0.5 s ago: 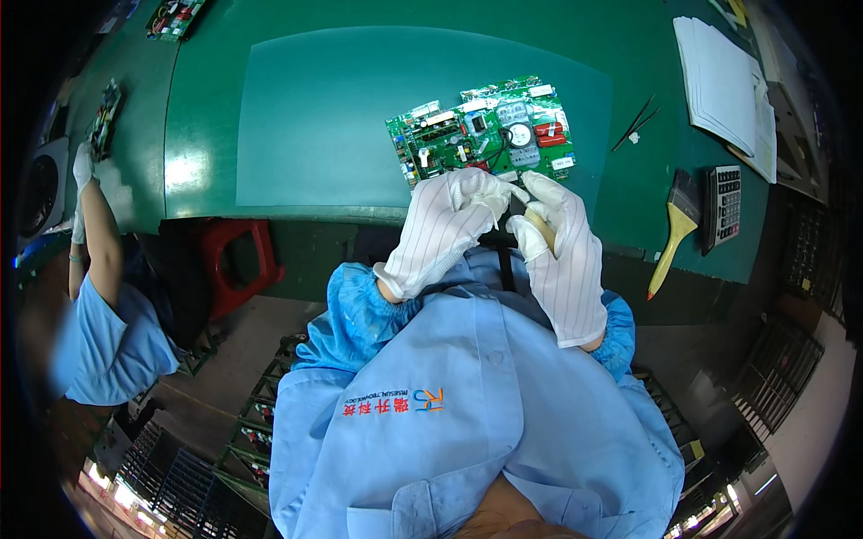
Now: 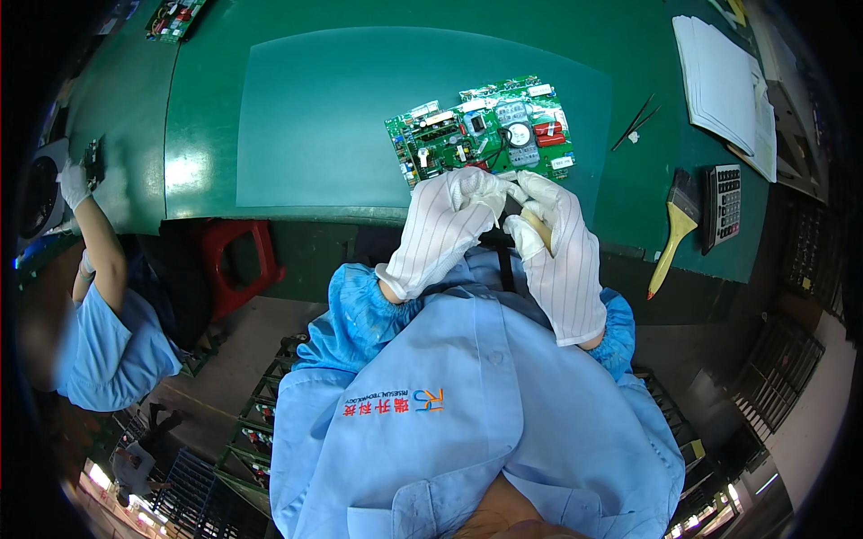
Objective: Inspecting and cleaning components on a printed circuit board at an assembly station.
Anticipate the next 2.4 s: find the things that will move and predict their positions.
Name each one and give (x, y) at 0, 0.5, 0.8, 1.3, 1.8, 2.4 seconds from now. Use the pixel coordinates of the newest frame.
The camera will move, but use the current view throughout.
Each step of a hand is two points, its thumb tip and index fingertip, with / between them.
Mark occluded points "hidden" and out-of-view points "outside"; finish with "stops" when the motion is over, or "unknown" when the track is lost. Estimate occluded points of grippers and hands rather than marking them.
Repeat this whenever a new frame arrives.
left hand: (493, 218)/(496, 208) (489, 222)/(496, 207) (494, 215)/(498, 206) (489, 212)/(497, 200) (492, 201)/(501, 189) (493, 201)/(499, 200)

